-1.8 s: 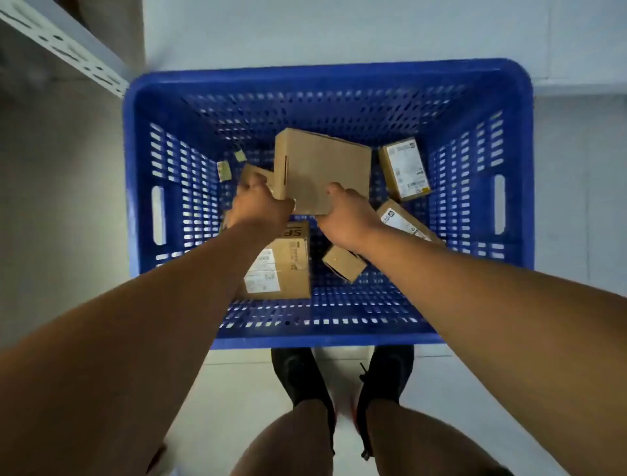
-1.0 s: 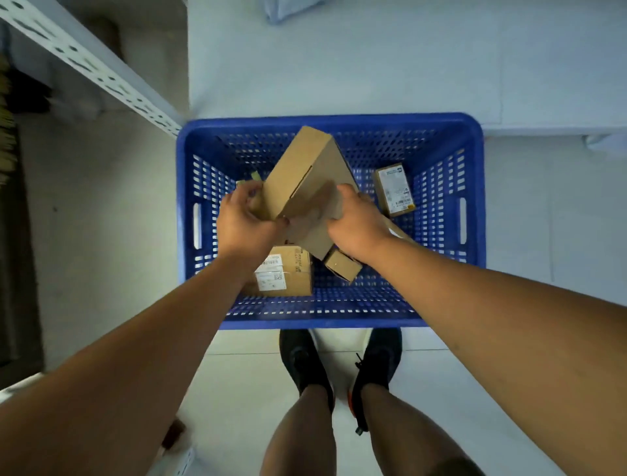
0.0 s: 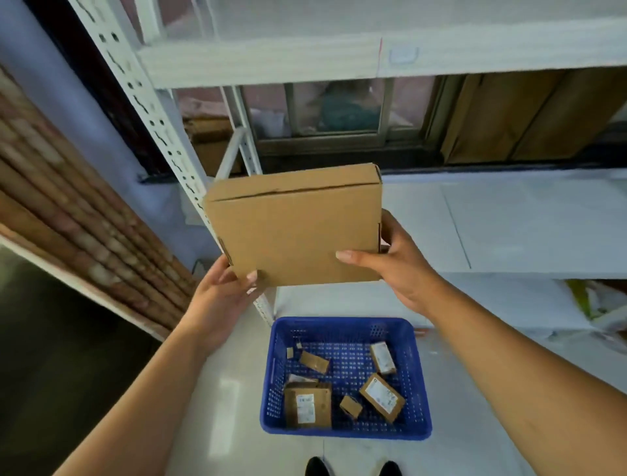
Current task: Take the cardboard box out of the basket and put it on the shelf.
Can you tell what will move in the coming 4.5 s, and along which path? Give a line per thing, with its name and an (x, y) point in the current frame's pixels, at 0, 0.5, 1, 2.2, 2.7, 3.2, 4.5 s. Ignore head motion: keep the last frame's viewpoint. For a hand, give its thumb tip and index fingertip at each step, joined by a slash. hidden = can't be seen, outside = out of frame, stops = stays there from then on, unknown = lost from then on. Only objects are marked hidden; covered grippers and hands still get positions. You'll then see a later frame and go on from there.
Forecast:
flat cardboard box marked 1-3-1002: (296, 226) (340, 140) outside hidden hidden hidden hidden
left hand: (270, 280)/(254, 249) (321, 162)/(294, 69) unknown
right hand: (340, 255)/(357, 213) (357, 167)/(378, 62) unknown

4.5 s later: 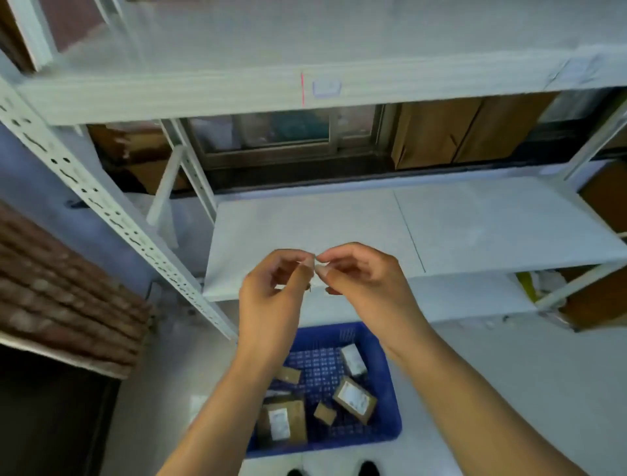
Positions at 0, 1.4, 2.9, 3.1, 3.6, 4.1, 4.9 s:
SF Express cardboard box marked 3-4-3014: (282, 422) (282, 414) (278, 324) (260, 296) (275, 171) (538, 90) outside
left hand: (306, 261)/(315, 262) (276, 405)/(259, 410) (249, 340)/(245, 316) (220, 299)/(224, 282) (216, 169)/(201, 151) (405, 97)/(385, 87) outside
right hand: (318, 266)/(317, 259) (284, 407)/(302, 395) (332, 292)/(315, 304) (331, 267)/(311, 274) (351, 163)/(345, 170) outside/(596, 124) outside

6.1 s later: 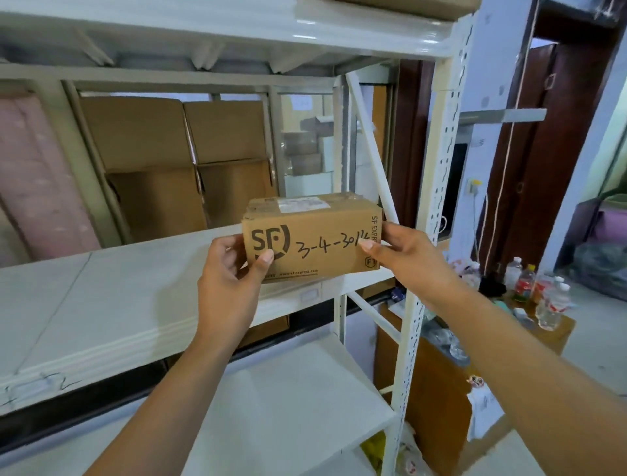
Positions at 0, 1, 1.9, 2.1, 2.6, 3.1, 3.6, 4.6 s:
SF Express cardboard box marked 3-4-3014: (312, 238) (300, 242) (299, 246) (299, 246) (299, 246) hidden hidden hidden
left hand: (269, 253)/(248, 241) (213, 250)/(243, 250) (233, 254)/(236, 252) (244, 260)/(247, 258) (123, 413)/(139, 396) unknown
right hand: (363, 239)/(356, 223) (359, 220)/(340, 229) (356, 234)/(351, 230) (355, 245)/(357, 250) (209, 373)/(208, 375) unknown

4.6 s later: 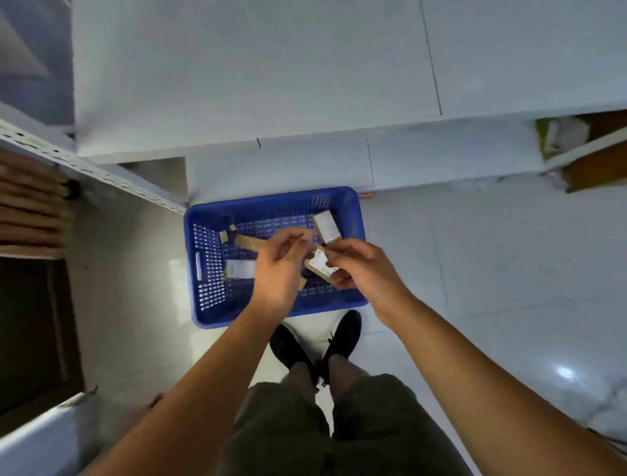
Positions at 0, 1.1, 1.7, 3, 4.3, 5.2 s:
cardboard box with yellow fragile stickers: (323, 264) (326, 263) (310, 252) hidden hidden hidden
left hand: (304, 241)/(312, 241) (317, 253)/(312, 251) (294, 244)/(292, 244) unknown
right hand: (329, 256)/(326, 253) (331, 265)/(340, 258) (327, 246)/(334, 240) unknown

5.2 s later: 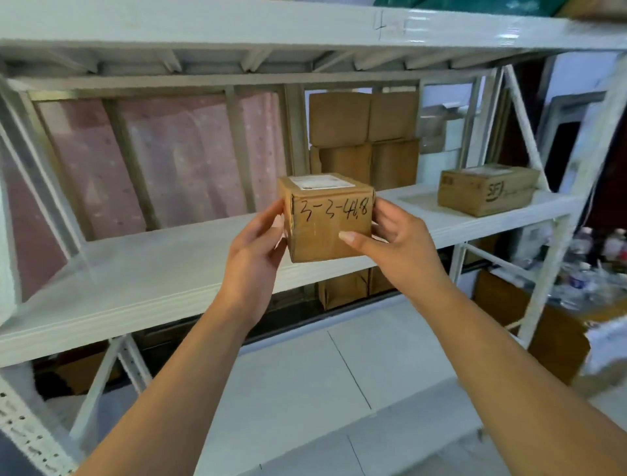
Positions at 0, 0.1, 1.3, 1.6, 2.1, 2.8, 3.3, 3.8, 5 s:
cardboard box with yellow fragile stickers: (326, 217) (352, 216) (363, 210) stops
left hand: (278, 225)/(288, 203) (311, 216)/(318, 196) (334, 207)/(344, 205) (333, 213)/(348, 211) (341, 212)/(348, 205) (347, 246)/(354, 238) (270, 335)/(277, 325) (221, 474)/(233, 464) outside
right hand: (344, 234)/(352, 197) (371, 229)/(380, 194) (423, 186)/(400, 194) (421, 192)/(400, 199) (413, 196)/(395, 200) (401, 231)/(395, 232) (313, 327)/(306, 328) (252, 460)/(249, 464) outside

